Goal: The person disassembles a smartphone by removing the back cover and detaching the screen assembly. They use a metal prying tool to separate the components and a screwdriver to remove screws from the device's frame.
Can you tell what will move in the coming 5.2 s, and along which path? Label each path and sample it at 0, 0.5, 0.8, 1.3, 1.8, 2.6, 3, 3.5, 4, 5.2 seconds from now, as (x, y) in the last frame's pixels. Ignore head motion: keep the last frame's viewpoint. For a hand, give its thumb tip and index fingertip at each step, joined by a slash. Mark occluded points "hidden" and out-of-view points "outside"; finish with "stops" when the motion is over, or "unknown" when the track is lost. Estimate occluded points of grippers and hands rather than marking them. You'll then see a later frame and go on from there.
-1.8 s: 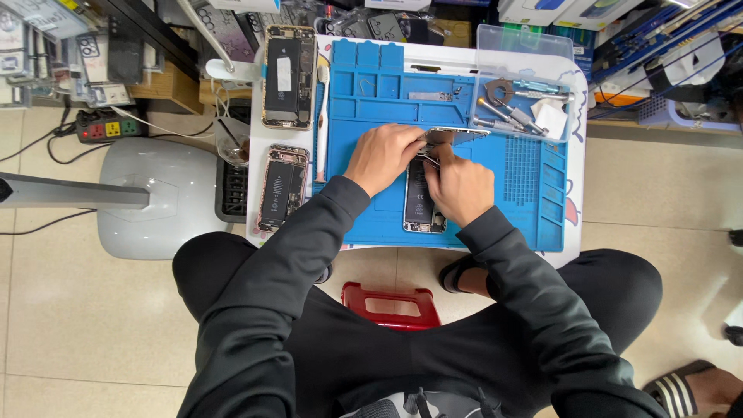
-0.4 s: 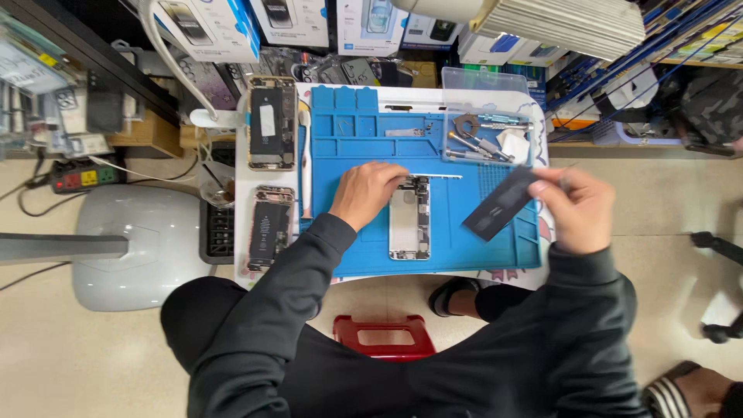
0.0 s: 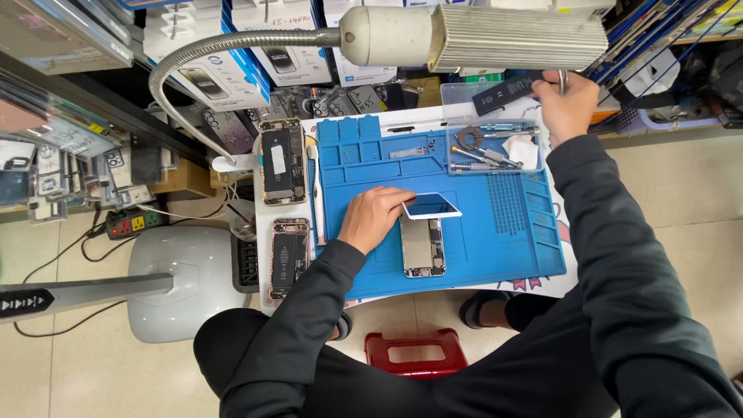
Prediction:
black phone battery: (505, 93) (483, 106) stops
metal tweezers: (563, 81) (543, 102) (493, 172) (502, 171) (533, 190) (472, 217) (465, 216) (457, 216) stops
right hand: (537, 80)/(542, 77) (529, 103)/(533, 105) (489, 178)/(485, 165) (501, 173)/(502, 164) (525, 192)/(531, 184) (466, 218)/(467, 218) (461, 216)/(459, 213) (448, 214)/(453, 212) stops

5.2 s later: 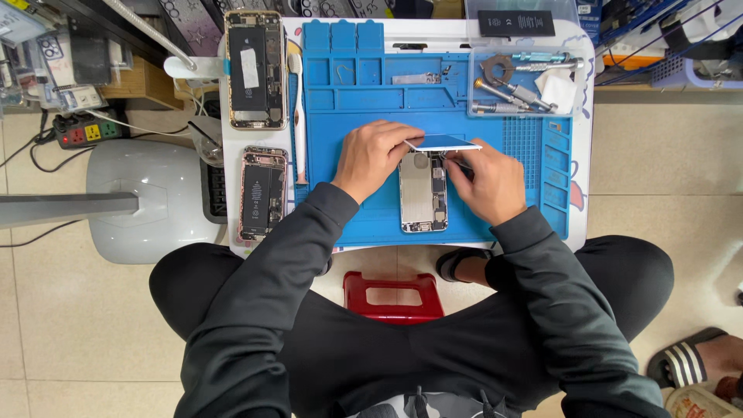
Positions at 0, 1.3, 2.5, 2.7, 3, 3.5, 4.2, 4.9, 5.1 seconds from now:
white-framed phone screen: (442, 144) (444, 136) (444, 136) (445, 130) (445, 127) (444, 129) (441, 125) (445, 129) (446, 130)
metal tweezers: (460, 165) (461, 163) (450, 164) (449, 164) (446, 164) (446, 164) (458, 164) (445, 165) (443, 161)

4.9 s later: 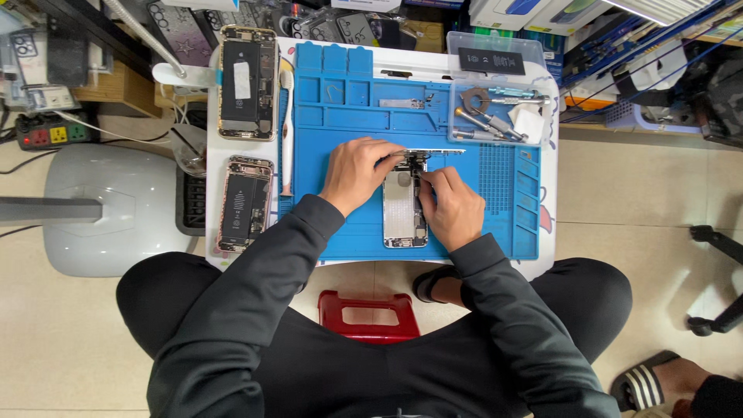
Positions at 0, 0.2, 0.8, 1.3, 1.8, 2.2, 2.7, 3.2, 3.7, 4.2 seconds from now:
white-framed phone screen: (430, 151) (431, 152) (404, 152) (422, 159) (486, 155) (479, 155) (418, 173) (409, 180) stops
silver phone body: (405, 207) (405, 207) (405, 207) (405, 207) (404, 201) (325, 185) stops
metal tweezers: (428, 185) (426, 181) (490, 168) (501, 178) (550, 165) (542, 163) (481, 179) (516, 168) (492, 186) (492, 186)
left hand: (399, 153)/(404, 150) (399, 153)/(403, 149) (400, 148)/(411, 141) (446, 214)/(437, 186) (442, 246)/(434, 218) (362, 213)/(354, 201) (378, 185)/(369, 156) (391, 186)/(401, 168) (388, 181)/(395, 165) (384, 175)/(389, 158)
right hand: (428, 181)/(425, 179) (428, 181)/(425, 181) (471, 168)/(472, 152) (468, 169)/(466, 172) (525, 156)/(529, 152) (520, 156)/(526, 158) (458, 171)/(461, 171) (515, 160)/(508, 151) (535, 130)/(534, 137) (509, 129)/(516, 122)

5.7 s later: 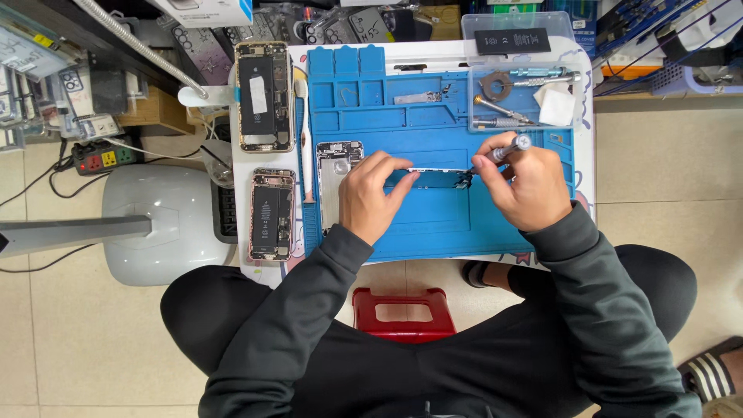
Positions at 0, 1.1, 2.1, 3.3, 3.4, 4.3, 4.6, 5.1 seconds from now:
silver precision screwdriver: (507, 150) (497, 157) (502, 156) (497, 158) (496, 158) (493, 164) (488, 164) (486, 166)
right hand: (480, 154)/(483, 157) (474, 159)/(476, 161) (478, 161)/(479, 161) (469, 165)/(490, 129) (468, 165)/(496, 126) (485, 157)/(484, 139) (476, 161)/(484, 152) (483, 157)/(489, 151)

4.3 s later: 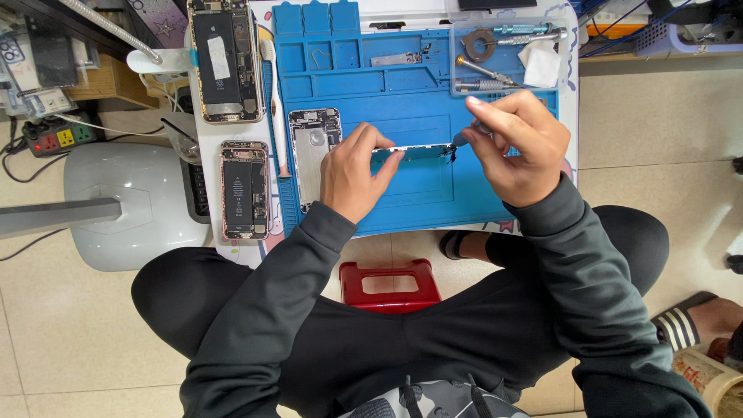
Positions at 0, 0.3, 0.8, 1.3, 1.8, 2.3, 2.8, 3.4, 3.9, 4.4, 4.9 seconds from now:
silver precision screwdriver: (477, 129) (472, 129) (470, 131) (467, 129) (469, 128) (466, 124) (465, 116) (489, 106) (563, 45) (528, 65) (522, 70)
right hand: (469, 122)/(468, 102) (460, 126)/(467, 115) (466, 121)/(472, 115) (466, 124)/(468, 118) (460, 126)/(470, 116) (459, 130)/(469, 103) (452, 136)/(473, 87) (464, 127)/(513, 69) (537, 40)/(555, 36) (510, 62)/(518, 60) (496, 131)/(507, 112)

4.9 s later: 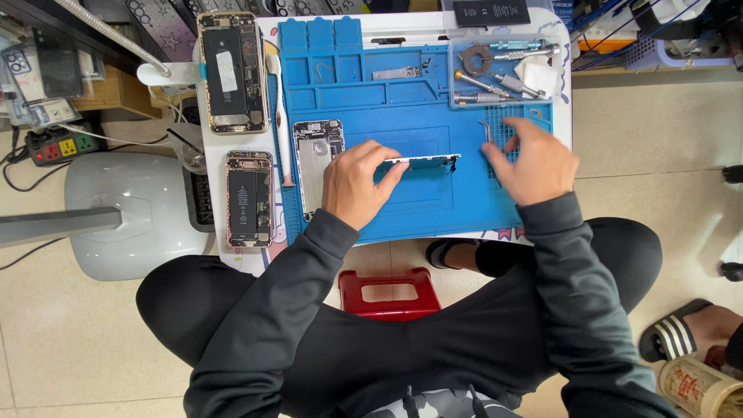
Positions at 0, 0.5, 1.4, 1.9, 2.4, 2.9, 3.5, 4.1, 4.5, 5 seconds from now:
metal tweezers: (491, 146) (514, 174) (529, 148) (512, 150) (524, 151) stops
left hand: (401, 164)/(398, 161) (402, 167)/(398, 162) (390, 170)/(397, 160) (354, 176)/(390, 157) (377, 177)/(396, 149) (389, 165)/(394, 161) stops
right hand: (493, 144)/(503, 125) (502, 145)/(507, 121) (483, 147)/(481, 149) (482, 147)/(480, 152) (477, 148)/(476, 154) (470, 152)/(472, 154) stops

